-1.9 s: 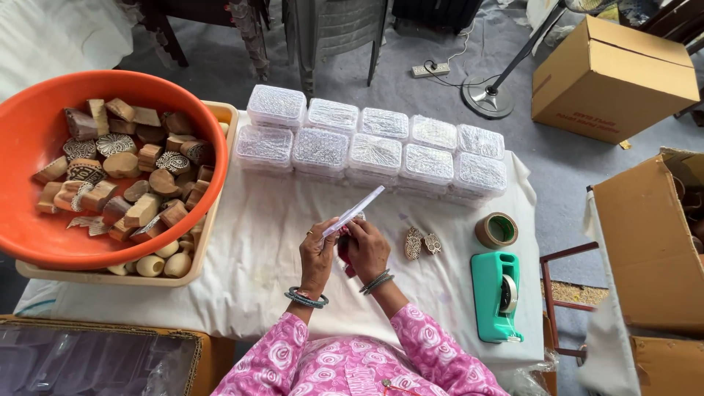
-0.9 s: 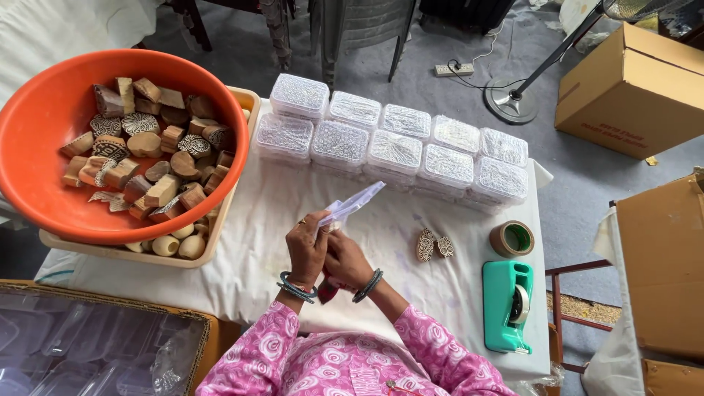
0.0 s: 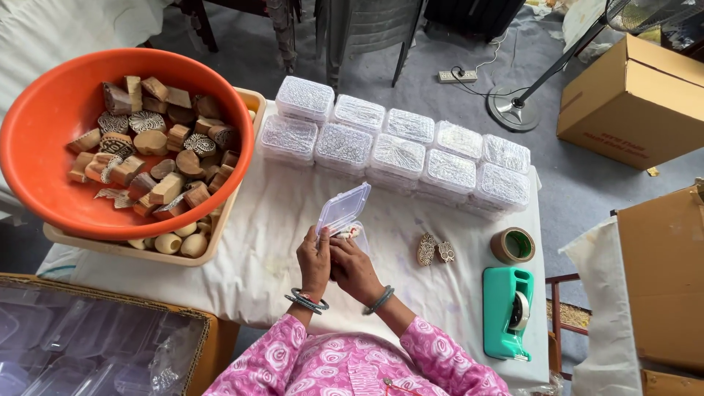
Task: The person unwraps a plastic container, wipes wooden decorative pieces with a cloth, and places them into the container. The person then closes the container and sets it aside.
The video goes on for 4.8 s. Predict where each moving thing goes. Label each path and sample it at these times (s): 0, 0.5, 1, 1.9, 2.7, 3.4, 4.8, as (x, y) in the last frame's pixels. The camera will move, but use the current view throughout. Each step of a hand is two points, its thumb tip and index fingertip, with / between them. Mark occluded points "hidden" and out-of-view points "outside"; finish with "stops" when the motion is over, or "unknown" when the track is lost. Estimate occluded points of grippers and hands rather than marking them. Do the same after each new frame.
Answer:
clear plastic container with hinged lid: (345, 220) (351, 219) (351, 219) (322, 230) (340, 250) (345, 255) (350, 249)
red floral cloth: (348, 233) (344, 272) (373, 252) (374, 281) (363, 223) (370, 225) (379, 268)
left hand: (325, 229)/(326, 229) (330, 225)/(331, 223) (332, 222)/(331, 225) (293, 224)/(300, 221) (333, 243)/(334, 233) (345, 242)/(345, 232) (336, 246)/(339, 237)
right hand: (332, 267)/(323, 247) (345, 262)/(334, 242) (356, 254)/(353, 246) (375, 279)/(380, 254) (349, 253)/(348, 238) (359, 248)/(362, 233) (397, 242)/(396, 232)

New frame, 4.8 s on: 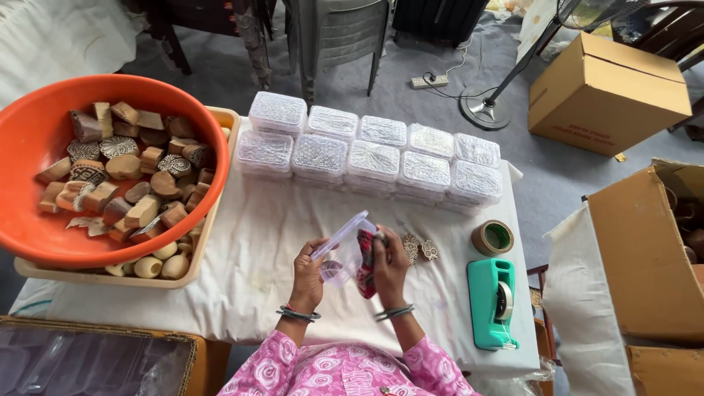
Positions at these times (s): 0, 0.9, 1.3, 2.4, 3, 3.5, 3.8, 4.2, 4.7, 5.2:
clear plastic container with hinged lid: (338, 251) (340, 229) (328, 227) (350, 251) (361, 250) (357, 254) (342, 266) (335, 258) (341, 263) (348, 269)
red floral cloth: (366, 266) (359, 249) (362, 278) (385, 232) (364, 289) (406, 265) (352, 248) (363, 245) (354, 257) (373, 261)
left hand: (324, 249)/(326, 240) (327, 247)/(330, 238) (326, 249)/(336, 242) (351, 267)/(361, 264) (345, 253)/(345, 240) (331, 251)/(333, 236) (339, 256)/(337, 242) (345, 257)/(334, 235) (353, 258)/(333, 219) (342, 251)/(318, 223)
right hand: (381, 239)/(380, 230) (350, 261)/(354, 240) (359, 279)/(357, 269) (378, 239)/(379, 218) (368, 255)/(357, 247) (436, 240)/(425, 238) (353, 264)/(353, 242) (357, 260)/(359, 246) (352, 253)/(353, 242) (374, 245)/(378, 246)

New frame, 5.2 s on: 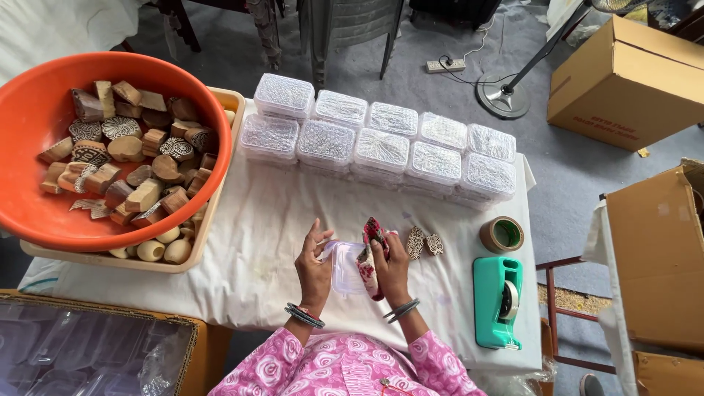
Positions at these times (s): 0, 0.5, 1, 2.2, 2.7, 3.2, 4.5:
clear plastic container with hinged lid: (345, 266) (335, 252) (349, 254) (375, 254) (349, 241) (361, 254) (359, 242)
red floral cloth: (372, 259) (361, 255) (397, 274) (359, 289) (368, 301) (410, 305) (410, 305)
left hand: (340, 248)/(316, 219) (323, 238)/(314, 223) (325, 241)/(326, 234) (353, 243)/(352, 228) (324, 237)/(325, 230) (337, 236)/(340, 236) (348, 263)/(339, 238)
right hand: (373, 242)/(377, 242) (355, 289)/(347, 267) (411, 262)/(408, 255) (376, 246)/(353, 243) (372, 275)/(367, 287) (389, 259)/(392, 254) (408, 251)/(415, 229)

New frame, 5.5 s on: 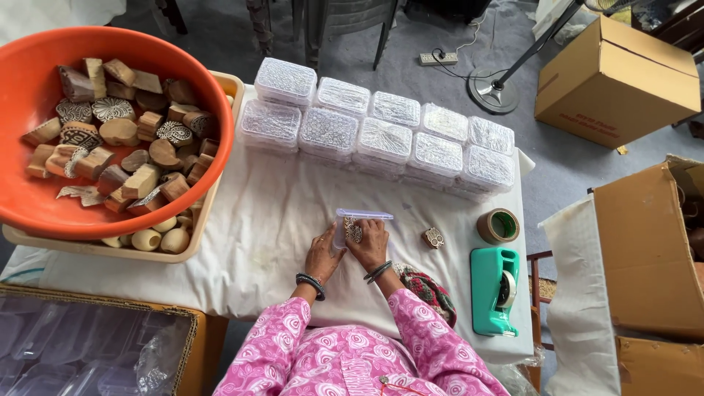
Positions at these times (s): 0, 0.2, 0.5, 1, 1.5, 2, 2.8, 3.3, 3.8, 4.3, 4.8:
owl-shaped carved wooden block: (433, 238) (433, 238) (433, 238) (431, 236) (377, 237) (369, 233) stops
right hand: (346, 238)/(355, 224) (347, 240)/(353, 225) (359, 245)/(367, 232) (426, 243)/(438, 227) (383, 243)/(375, 227) (369, 237)/(373, 227) (375, 249)/(377, 234) (381, 221)/(391, 208) (375, 240)/(384, 228) (375, 241)/(379, 231) (376, 242)/(380, 232)

